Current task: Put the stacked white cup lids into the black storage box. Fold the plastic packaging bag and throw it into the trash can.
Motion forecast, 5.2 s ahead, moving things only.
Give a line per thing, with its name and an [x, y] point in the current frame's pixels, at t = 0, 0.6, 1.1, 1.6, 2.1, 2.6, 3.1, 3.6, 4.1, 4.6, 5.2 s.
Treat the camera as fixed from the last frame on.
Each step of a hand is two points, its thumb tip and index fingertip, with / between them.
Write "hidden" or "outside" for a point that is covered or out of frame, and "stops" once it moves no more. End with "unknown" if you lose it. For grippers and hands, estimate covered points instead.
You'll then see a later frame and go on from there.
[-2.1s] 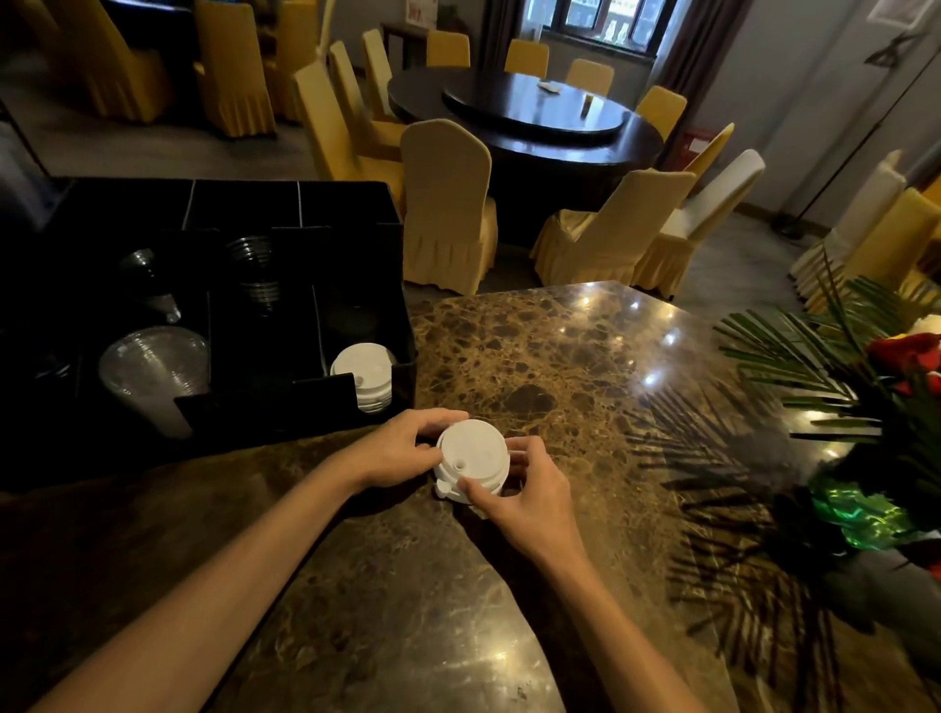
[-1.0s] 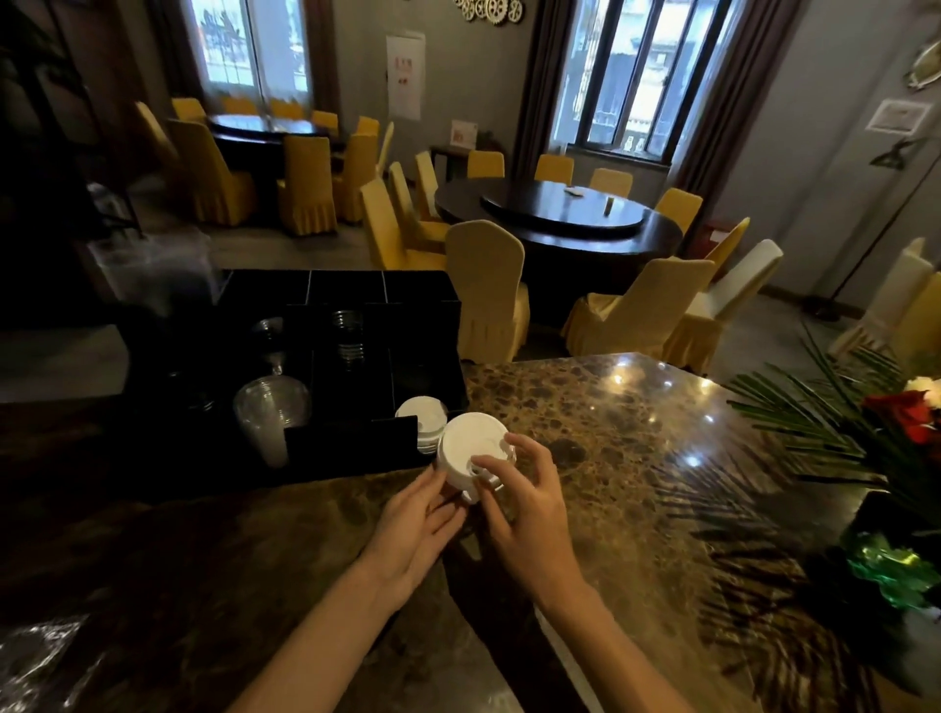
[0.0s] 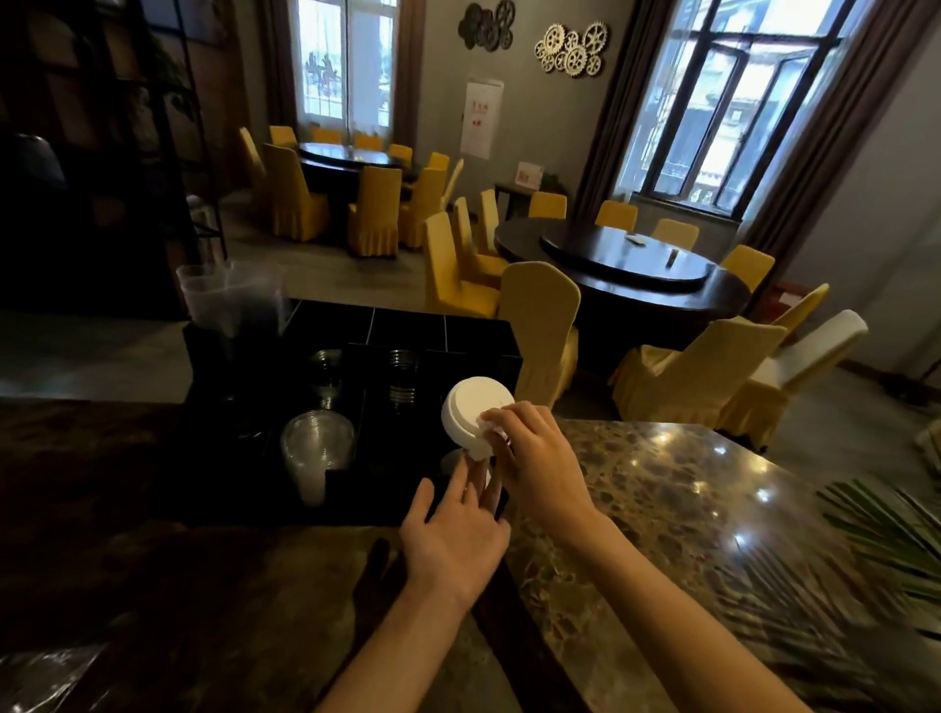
stack of white cup lids: [478, 410] [471, 433] [466, 455] [465, 456] [469, 464] stops
clear plastic packaging bag: [41, 681] [41, 681] [41, 681] [41, 681] [41, 681] [41, 681] [41, 681] [41, 681] [41, 681] outside outside
left hand: [439, 475]/[481, 458] [435, 498]/[480, 475] [423, 528]/[475, 504] [420, 528]/[472, 506] [415, 517]/[446, 497] [237, 581]/[228, 480] outside outside outside outside outside
right hand: [492, 439]/[488, 418] [486, 452]/[478, 435] [477, 480]/[472, 467] [475, 486]/[469, 464] [471, 476]/[471, 437] [310, 533]/[314, 470] outside outside outside [40, 687]/[48, 643] [150, 574]/[163, 539]

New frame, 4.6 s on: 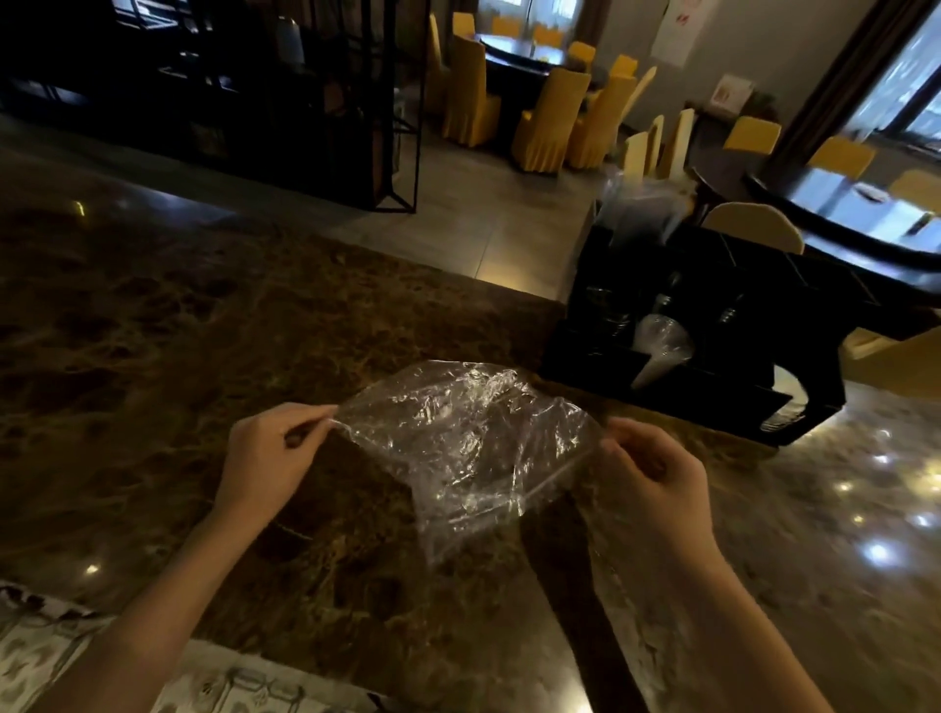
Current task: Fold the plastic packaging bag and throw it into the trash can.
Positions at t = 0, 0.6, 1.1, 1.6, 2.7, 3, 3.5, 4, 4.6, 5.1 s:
clear plastic packaging bag: [468, 444] [430, 403] [441, 390] [449, 388] [439, 436] [434, 455] [430, 462] [437, 471] [467, 468] [456, 463]
left hand: [330, 429]/[333, 407] [272, 418]/[278, 394] [275, 413]/[288, 406] [290, 444]/[290, 431] [301, 412]/[301, 405] [289, 392]/[289, 405] [380, 314]/[383, 330] [390, 325]/[394, 329] [334, 318]/[335, 325] [423, 380]/[430, 368]
right hand: [608, 445]/[611, 421] [592, 402]/[593, 381] [536, 458]/[512, 458] [520, 486]/[506, 483] [570, 536]/[559, 548] [593, 542]/[580, 563] [595, 409]/[582, 425] [591, 400]/[582, 417] [614, 410]/[618, 400] [608, 410]/[608, 408]

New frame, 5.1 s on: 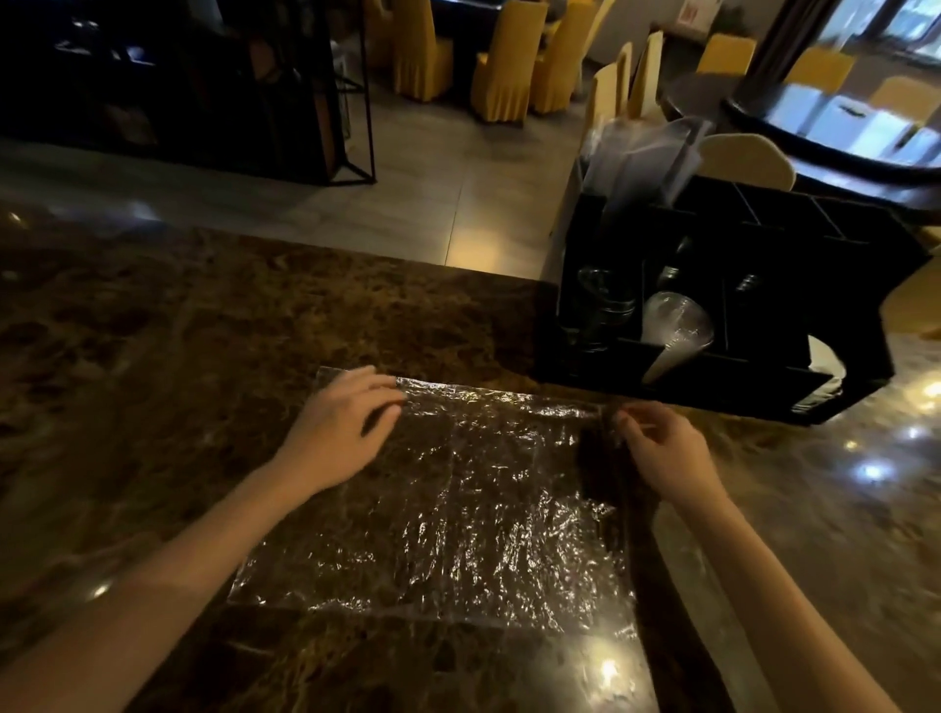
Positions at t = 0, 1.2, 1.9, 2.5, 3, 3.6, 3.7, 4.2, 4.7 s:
clear plastic packaging bag: [448, 500] [447, 497] [436, 515] [440, 562] [452, 559] [421, 540] [421, 537] [428, 550] [413, 591]
left hand: [394, 413]/[401, 395] [340, 436]/[324, 397] [322, 477]/[293, 432] [384, 490]/[372, 458] [441, 441]/[411, 420] [359, 475]/[368, 459] [348, 478]/[356, 463] [321, 470]/[327, 458] [288, 510]/[306, 496]
right hand: [620, 417]/[619, 413] [501, 492]/[512, 442] [519, 523]/[524, 467] [567, 615]/[626, 573] [586, 607]/[649, 569] [564, 554]/[594, 522] [563, 545]/[565, 523] [566, 487]/[564, 473] [550, 567]/[546, 554]

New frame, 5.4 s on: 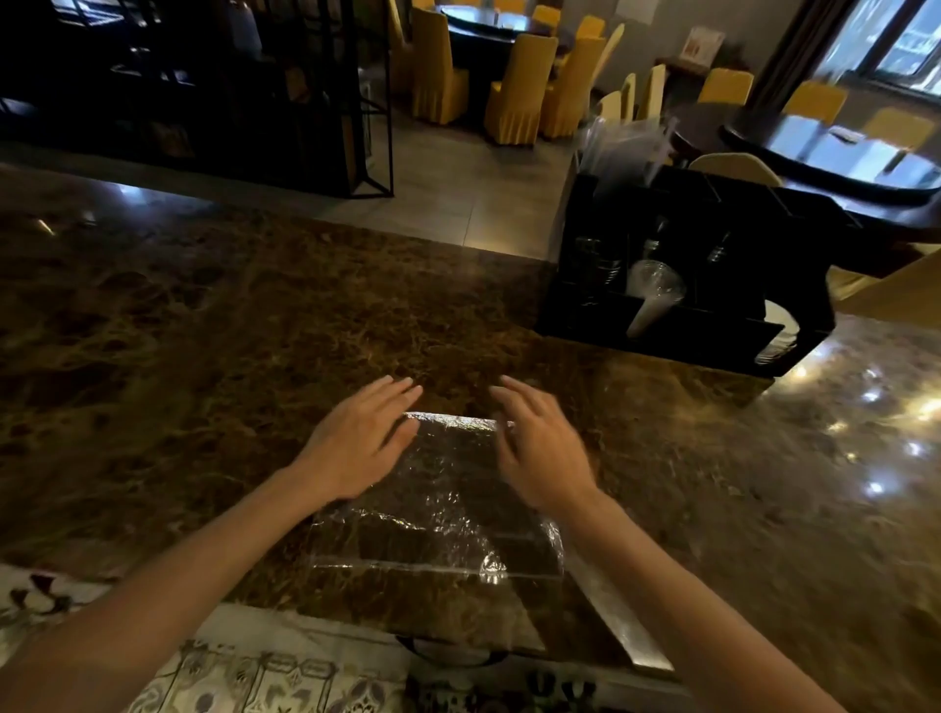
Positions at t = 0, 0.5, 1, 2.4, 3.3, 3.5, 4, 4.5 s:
clear plastic packaging bag: [444, 492] [440, 489] [451, 498] [439, 468] [459, 447] [461, 456] [471, 467] [474, 461]
left hand: [414, 417]/[417, 385] [432, 460]/[430, 419] [412, 463]/[400, 416] [419, 404]/[424, 391] [398, 423]/[404, 406] [395, 428]/[402, 413] [408, 432]/[416, 416] [436, 446]/[437, 416]
right hand: [495, 420]/[495, 384] [444, 461]/[463, 415] [499, 476]/[527, 431] [577, 478]/[594, 442] [534, 458]/[527, 447] [540, 457]/[531, 441] [546, 463]/[543, 433] [514, 459]/[531, 435]

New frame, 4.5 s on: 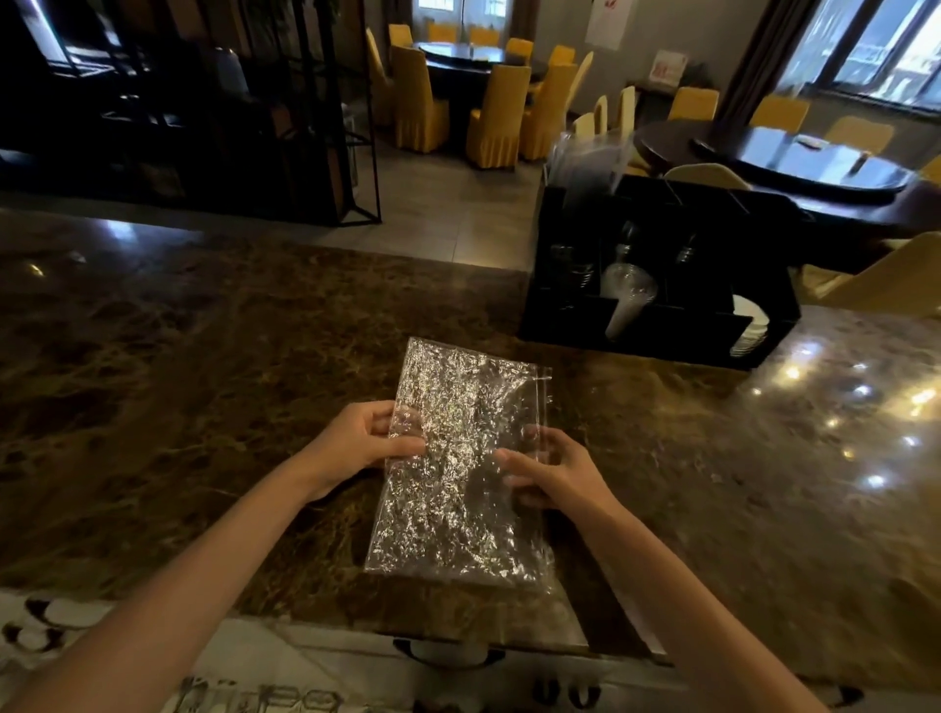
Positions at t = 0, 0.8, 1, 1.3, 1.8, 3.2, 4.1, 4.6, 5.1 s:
clear plastic packaging bag: [460, 462] [459, 497] [462, 492] [474, 499] [497, 496] [487, 518] [551, 524] [736, 638] outside
left hand: [423, 448]/[423, 420] [394, 447]/[403, 434] [390, 448]/[404, 440] [371, 465]/[422, 456] [448, 514]/[443, 454] [475, 489]/[443, 446] [507, 537]/[506, 500] [673, 642]/[673, 624] outside
right hand: [498, 456]/[516, 434] [523, 464]/[515, 466] [529, 450]/[519, 435] [580, 456]/[538, 433] [426, 488]/[445, 449] [563, 530]/[591, 515] [587, 585]/[586, 573] outside outside

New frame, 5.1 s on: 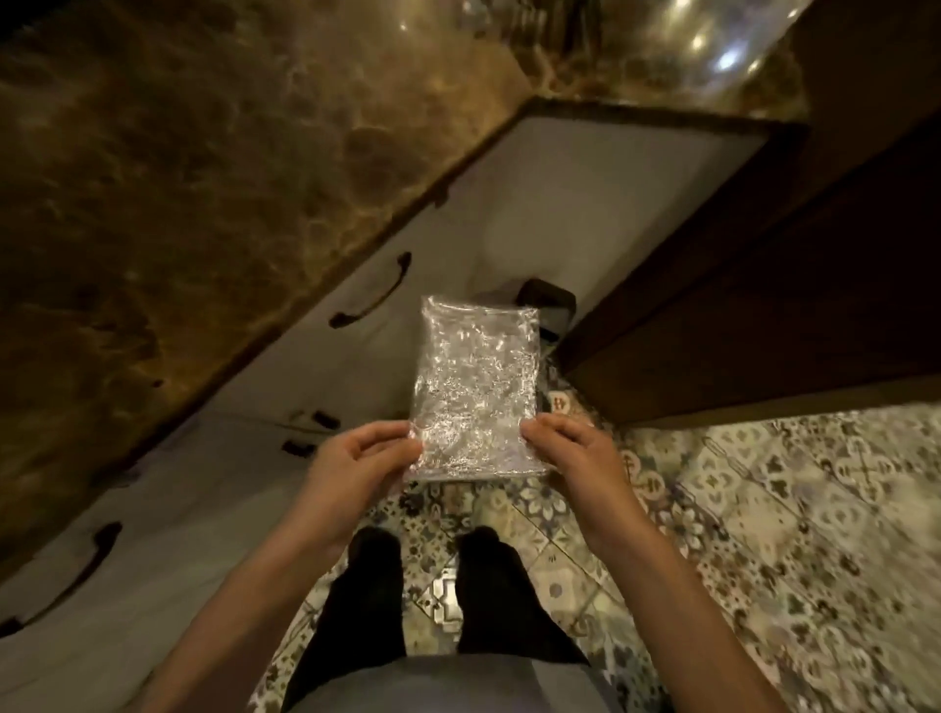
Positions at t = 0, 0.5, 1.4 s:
clear plastic packaging bag: [478, 390] [518, 420] [491, 433]
left hand: [422, 452]/[419, 432] [479, 448]/[483, 449] [465, 456]/[467, 456]
right hand: [521, 421]/[518, 417] [546, 454]/[545, 454] [511, 452]/[514, 458]

